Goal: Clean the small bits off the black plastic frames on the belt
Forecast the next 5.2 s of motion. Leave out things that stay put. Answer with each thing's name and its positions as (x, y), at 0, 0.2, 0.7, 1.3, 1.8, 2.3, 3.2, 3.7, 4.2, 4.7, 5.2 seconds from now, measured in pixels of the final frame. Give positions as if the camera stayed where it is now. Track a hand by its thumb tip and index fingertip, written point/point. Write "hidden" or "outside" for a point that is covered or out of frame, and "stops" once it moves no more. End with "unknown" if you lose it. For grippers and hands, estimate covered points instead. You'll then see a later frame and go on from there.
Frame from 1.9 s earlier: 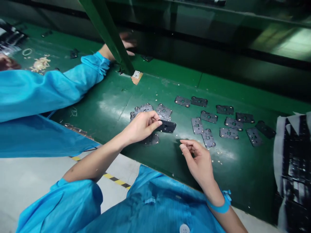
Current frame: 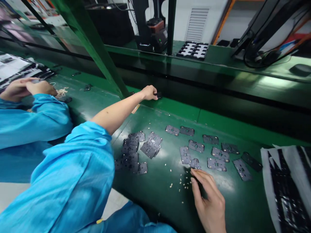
black plastic frame: (158, 95) (179, 129) hidden outside outside outside (204, 222) (196, 222) (190, 227) (194, 223) (219, 205)
left hand: (157, 100)/(155, 98) (176, 121)/(176, 123) (191, 196)/(190, 172) (198, 202)/(190, 205) (194, 203)/(186, 207) (193, 200)/(185, 205) (191, 193)/(183, 196) (185, 184)/(183, 196) (184, 181)/(180, 191) (184, 181)/(180, 189) (187, 192)/(190, 198)
right hand: (195, 181)/(190, 172) (197, 179)/(195, 167) (198, 195)/(199, 184) (206, 200)/(202, 196) (206, 202)/(195, 199) (204, 201)/(195, 199) (199, 199)/(194, 191) (198, 195)/(194, 199) (195, 200)/(189, 199) (195, 198)/(190, 197) (215, 193)/(211, 190)

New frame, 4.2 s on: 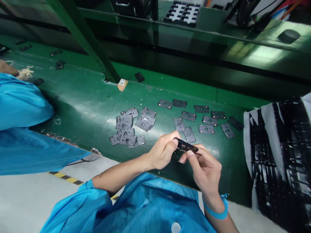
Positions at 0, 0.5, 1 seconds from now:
black plastic frame: (186, 146) (187, 145) (200, 140)
left hand: (179, 138)/(175, 148) (179, 140)/(176, 147) (182, 150)/(185, 155)
right hand: (189, 152)/(184, 152) (189, 151)/(184, 151) (205, 145)/(202, 144)

